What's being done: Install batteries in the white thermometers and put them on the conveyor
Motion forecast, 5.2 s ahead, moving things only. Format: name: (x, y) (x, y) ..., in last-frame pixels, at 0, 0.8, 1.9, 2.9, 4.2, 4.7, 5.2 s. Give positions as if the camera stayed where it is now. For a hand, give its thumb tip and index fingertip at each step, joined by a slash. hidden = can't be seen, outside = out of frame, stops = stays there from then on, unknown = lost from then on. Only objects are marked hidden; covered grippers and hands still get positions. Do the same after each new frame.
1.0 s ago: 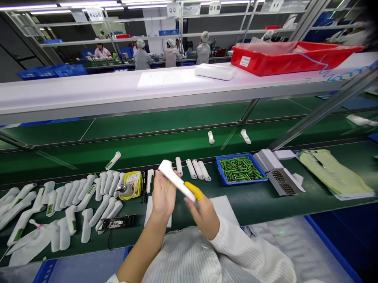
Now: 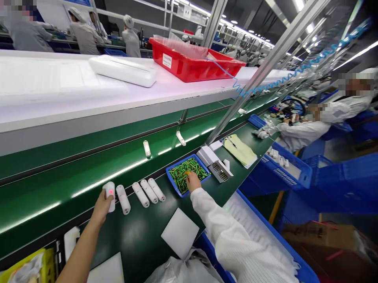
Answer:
white thermometer: (110, 196) outside stops
white thermometer: (147, 149) (137, 148) outside outside (107, 199) (82, 191) (82, 191)
white thermometer: (181, 138) (181, 138) (181, 138) (181, 138) (181, 138) (181, 138) (168, 161)
green batteries: hidden (185, 172) outside outside hidden hidden hidden
left hand: (112, 193)/(108, 186) (143, 158)/(141, 155) outside outside (109, 197)/(108, 192) (121, 169)/(116, 164) unknown
right hand: (181, 176)/(182, 173) (184, 171)/(185, 172) outside outside (171, 186)/(170, 185) (177, 177)/(175, 175) (177, 173)/(177, 172)

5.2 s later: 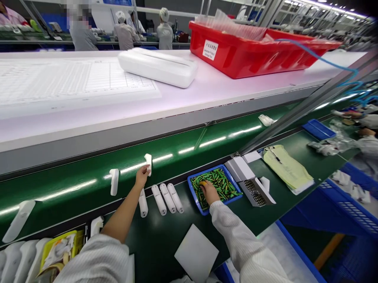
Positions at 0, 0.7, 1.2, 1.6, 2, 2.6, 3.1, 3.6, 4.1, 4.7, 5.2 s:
white thermometer: (150, 198) outside hidden hidden hidden outside (117, 265) (118, 182) (102, 178) stops
white thermometer: (143, 203) (143, 203) (143, 203) (143, 203) (143, 203) (143, 203) (143, 203) (143, 203) (141, 200) (115, 241) outside
green batteries: (202, 187) (189, 231) outside outside outside hidden hidden hidden hidden hidden hidden
green batteries: hidden hidden hidden hidden hidden hidden hidden hidden (196, 184) (205, 195) outside
right hand: (199, 184)/(199, 182) (186, 221)/(185, 218) outside outside outside outside outside (198, 184)/(200, 180) (194, 184)/(196, 182) (202, 189)/(201, 190) outside

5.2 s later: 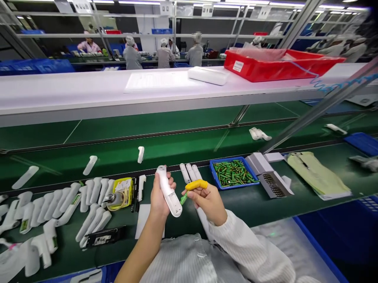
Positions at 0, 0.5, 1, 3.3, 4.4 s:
white thermometer: (169, 191) (159, 200) (163, 197) (124, 155) (124, 155)
white thermometer: (185, 173) (185, 173) (185, 173) (185, 170) (165, 188)
green batteries: (184, 199) (170, 211) (177, 206) hidden hidden
green batteries: hidden hidden hidden (223, 172) (176, 198)
left hand: (158, 173)/(165, 167) (149, 179)/(158, 176) (154, 180)/(160, 181) (189, 178)/(191, 173) (157, 171)/(159, 166)
right hand: (186, 191)/(187, 189) (166, 219)/(173, 215) (179, 195)/(183, 195) (220, 170)/(222, 169) (179, 210)/(177, 207)

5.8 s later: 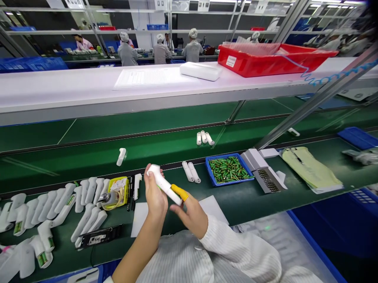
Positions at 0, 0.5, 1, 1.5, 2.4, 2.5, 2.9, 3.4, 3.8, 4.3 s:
white thermometer: (165, 185) (177, 177) (172, 170) (156, 151) (138, 156) stops
white thermometer: (199, 138) (199, 138) (199, 138) (199, 138) (166, 141) (163, 143) (154, 182) (148, 194) (151, 196) (159, 181)
green batteries: hidden hidden hidden hidden (205, 160) (200, 161) (171, 192) (164, 204) (163, 208) hidden
left hand: (148, 171)/(152, 166) (175, 173)/(177, 168) (174, 161)/(176, 163) (161, 154)/(159, 146) (164, 157)/(161, 149) (161, 160)/(150, 149) (137, 168)/(146, 161) (132, 175)/(143, 170) (130, 177)/(141, 172) (135, 172)/(150, 167)
right hand: (172, 204)/(172, 188) (186, 184)/(179, 183) (205, 166)/(201, 169) (217, 165)/(218, 162) (209, 158)/(207, 161) (204, 159)/(203, 162) (180, 192)/(177, 195) (164, 207)/(166, 200) (160, 201)/(163, 199) (169, 199)/(164, 186)

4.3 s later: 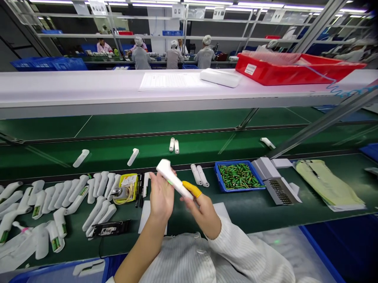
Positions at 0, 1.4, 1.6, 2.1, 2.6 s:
white thermometer: (175, 180) (140, 153) stops
white thermometer: (172, 145) (172, 145) (171, 113) (181, 151) (186, 158)
white thermometer: (177, 146) (177, 146) (171, 121) (183, 159) (189, 173)
left hand: (155, 168)/(168, 166) (161, 156)/(160, 147) (161, 153)/(160, 149) (178, 178)/(179, 172) (174, 179)/(172, 175)
right hand: (185, 198)/(180, 185) (224, 175)/(227, 174) (223, 177)/(226, 176) (226, 172)/(228, 171) (229, 168)/(224, 173)

